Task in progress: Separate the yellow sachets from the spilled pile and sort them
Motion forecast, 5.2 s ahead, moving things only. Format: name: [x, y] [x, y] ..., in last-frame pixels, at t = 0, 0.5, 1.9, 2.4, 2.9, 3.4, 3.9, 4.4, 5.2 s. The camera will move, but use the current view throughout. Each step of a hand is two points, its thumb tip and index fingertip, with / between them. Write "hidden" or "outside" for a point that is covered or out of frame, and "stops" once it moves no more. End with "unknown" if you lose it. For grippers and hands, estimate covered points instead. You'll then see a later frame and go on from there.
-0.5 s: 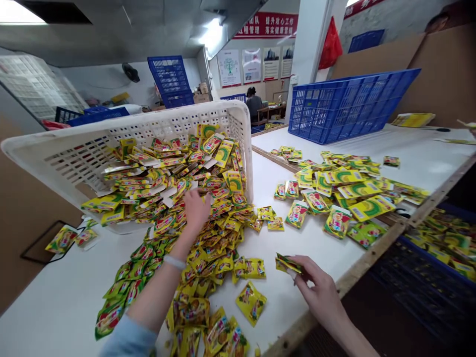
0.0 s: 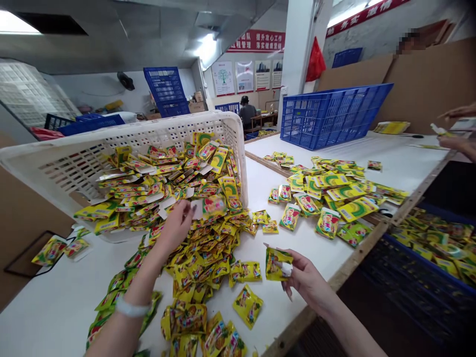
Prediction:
yellow sachet: [278, 264] [233, 318] hidden hidden hidden hidden hidden hidden hidden
small yellow-green carton: [210, 207] [207, 288] [240, 343] hidden hidden hidden hidden hidden hidden
green sachet: hidden hidden hidden hidden [203, 302] [217, 304] hidden hidden hidden
yellow sachet: [248, 271] [248, 271] [248, 271] [248, 271] [235, 293] [233, 285] [276, 278] [284, 254] hidden
small yellow-green carton: hidden hidden hidden hidden hidden hidden hidden [228, 252] [237, 341]
left hand: [197, 208]/[197, 214] [212, 285]/[222, 265] outside/[237, 305] unknown
right hand: [279, 264]/[275, 253] [237, 309]/[235, 299] [282, 294]/[267, 290] [265, 285]/[246, 267] [240, 303]/[228, 286] [238, 303]/[230, 272] [293, 286]/[278, 282] [287, 255]/[283, 252] [257, 332]/[242, 344]

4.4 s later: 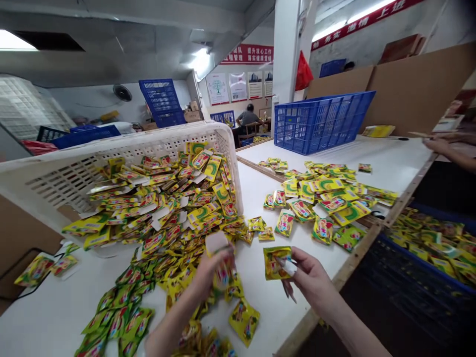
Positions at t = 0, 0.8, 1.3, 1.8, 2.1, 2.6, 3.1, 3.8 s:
small yellow-green carton: [222, 264] outside [288, 214] hidden hidden hidden hidden hidden
green sachet: hidden hidden outside outside [182, 328] hidden hidden hidden
yellow sachet: hidden [230, 288] [230, 288] [233, 293] [196, 312] [201, 327] [274, 289] [222, 331]
left hand: [230, 244]/[231, 244] outside/[246, 326] outside outside [174, 330]/[182, 310] [201, 328]/[206, 308] [209, 236]/[206, 222] [204, 299]/[212, 278]
right hand: [279, 265]/[276, 262] [250, 350]/outside [298, 227]/[296, 215] [239, 287]/[236, 281] [207, 311]/[223, 303] [207, 342]/[210, 295] [280, 296]/[271, 285] [225, 340]/[212, 334]

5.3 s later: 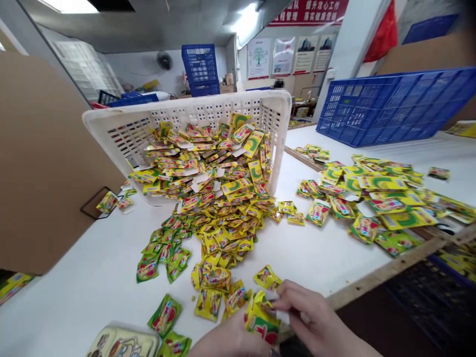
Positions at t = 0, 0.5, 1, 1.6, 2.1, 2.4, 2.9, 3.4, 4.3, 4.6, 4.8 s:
small yellow-green carton: [263, 319] [306, 238] hidden hidden hidden hidden hidden hidden hidden hidden hidden
green sachet: [164, 314] [164, 314] [165, 311] [227, 268] [282, 247] [299, 270] hidden hidden hidden hidden hidden
yellow sachet: hidden hidden [287, 210] [235, 286] [283, 255] [279, 251] [272, 243] [272, 274] hidden hidden hidden
small yellow-green carton: hidden hidden hidden hidden hidden hidden [248, 273] [259, 284] [270, 313] [264, 304] [269, 304]
left hand: outside/[288, 328] [251, 309]/[242, 264] [170, 303]/[163, 303] [223, 265]/[228, 265] [264, 226]/[265, 226] [253, 190]/[249, 188] [269, 275]/[260, 270] [278, 304]/[268, 292] [278, 349]/[284, 311] [277, 340]/[277, 306] [283, 345]/[282, 299]
right hand: [290, 308]/[277, 318] [328, 248]/[320, 247] [292, 213]/[284, 209] [238, 276]/[241, 281] [285, 263]/[278, 258] [316, 275]/[300, 274] [277, 253]/[271, 246] [288, 280]/[280, 281] [293, 304]/[270, 307] [288, 294]/[273, 294] [286, 314]/[269, 319]

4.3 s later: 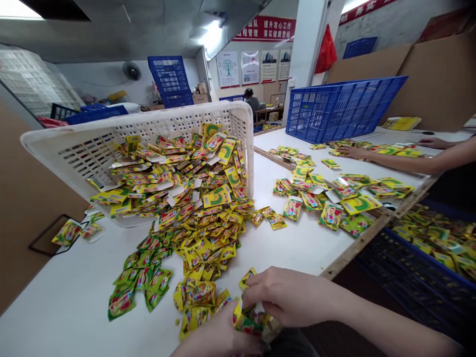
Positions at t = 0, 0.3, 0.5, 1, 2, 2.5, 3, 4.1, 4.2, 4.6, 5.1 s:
small yellow-green carton: [249, 319] [244, 312] [249, 310] [301, 201] hidden hidden hidden hidden hidden hidden hidden
green sachet: hidden [159, 284] [159, 284] [157, 288] [191, 343] [181, 343] hidden hidden hidden hidden hidden
yellow sachet: hidden hidden hidden hidden [253, 256] [202, 343] outside [276, 218] [264, 208] [239, 231] hidden
small yellow-green carton: hidden hidden hidden hidden hidden hidden hidden [226, 195] [227, 219] [234, 250] [255, 255]
left hand: [260, 354]/[264, 313] [257, 346]/[257, 310] [263, 349]/[262, 302] [171, 287]/[166, 271] outside/[194, 326] [183, 341]/[197, 312] [193, 356]/[203, 320] [225, 203]/[226, 199] [234, 216]/[234, 218] [249, 260]/[248, 246] [267, 275]/[264, 238]
right hand: [269, 304]/[248, 314] [266, 295]/[252, 299] [265, 316]/[249, 326] [301, 207]/[296, 194] [264, 257]/[259, 253] [219, 319]/[209, 330] outside/[199, 313] [275, 218]/[276, 214] [263, 209]/[264, 203] [256, 238]/[234, 239] [269, 255]/[257, 258]

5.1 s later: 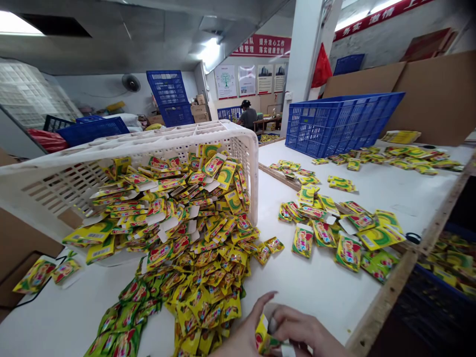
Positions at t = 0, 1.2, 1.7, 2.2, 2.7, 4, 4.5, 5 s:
green sachet: hidden outside [219, 310] hidden hidden hidden hidden hidden
yellow sachet: hidden [223, 336] [231, 311] [281, 272] [291, 277] hidden hidden hidden
small yellow-green carton: hidden hidden hidden hidden [222, 263] [263, 350] hidden hidden
green sachet: hidden hidden hidden hidden hidden hidden [200, 301] [236, 301]
left hand: outside/[275, 294] outside [213, 315]/[217, 299] [225, 235]/[223, 225] [229, 276]/[232, 263] outside/[269, 308] [202, 301]/[205, 305] [227, 298]/[235, 298]
right hand: [289, 344]/[272, 347] [234, 331]/[228, 322] [239, 315]/[240, 310] [281, 278]/[278, 275] [291, 280]/[288, 277] [289, 337]/[271, 347] [247, 294]/[242, 295] [245, 290]/[244, 291]

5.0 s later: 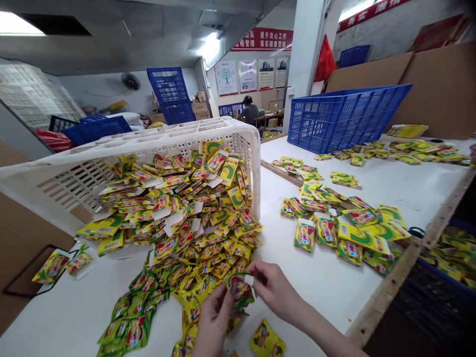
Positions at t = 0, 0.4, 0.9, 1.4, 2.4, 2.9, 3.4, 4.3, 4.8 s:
green sachet: [240, 290] [267, 265] [259, 266] [277, 283] hidden hidden hidden hidden hidden
small yellow-green carton: hidden hidden hidden [237, 282] [266, 321] [313, 203] stops
green sachet: hidden hidden hidden hidden hidden hidden [147, 297] [196, 299] [230, 294]
yellow sachet: hidden hidden hidden hidden hidden hidden [250, 250] [244, 287] [242, 300]
left hand: [232, 287]/[239, 287] [238, 239]/[234, 228] [237, 269]/[233, 242] [250, 279]/[249, 271] outside/[274, 287] [190, 251]/[194, 245] [161, 302]/[158, 294] [202, 300]/[197, 288] [235, 298]/[231, 283]
right hand: [249, 279]/[248, 280] [266, 271]/[265, 273] [273, 283]/[260, 268] [275, 288]/[270, 283] [288, 334]/[269, 343] [274, 246]/[263, 230] [256, 251]/[256, 248] [251, 281]/[253, 278] [245, 285]/[251, 287]

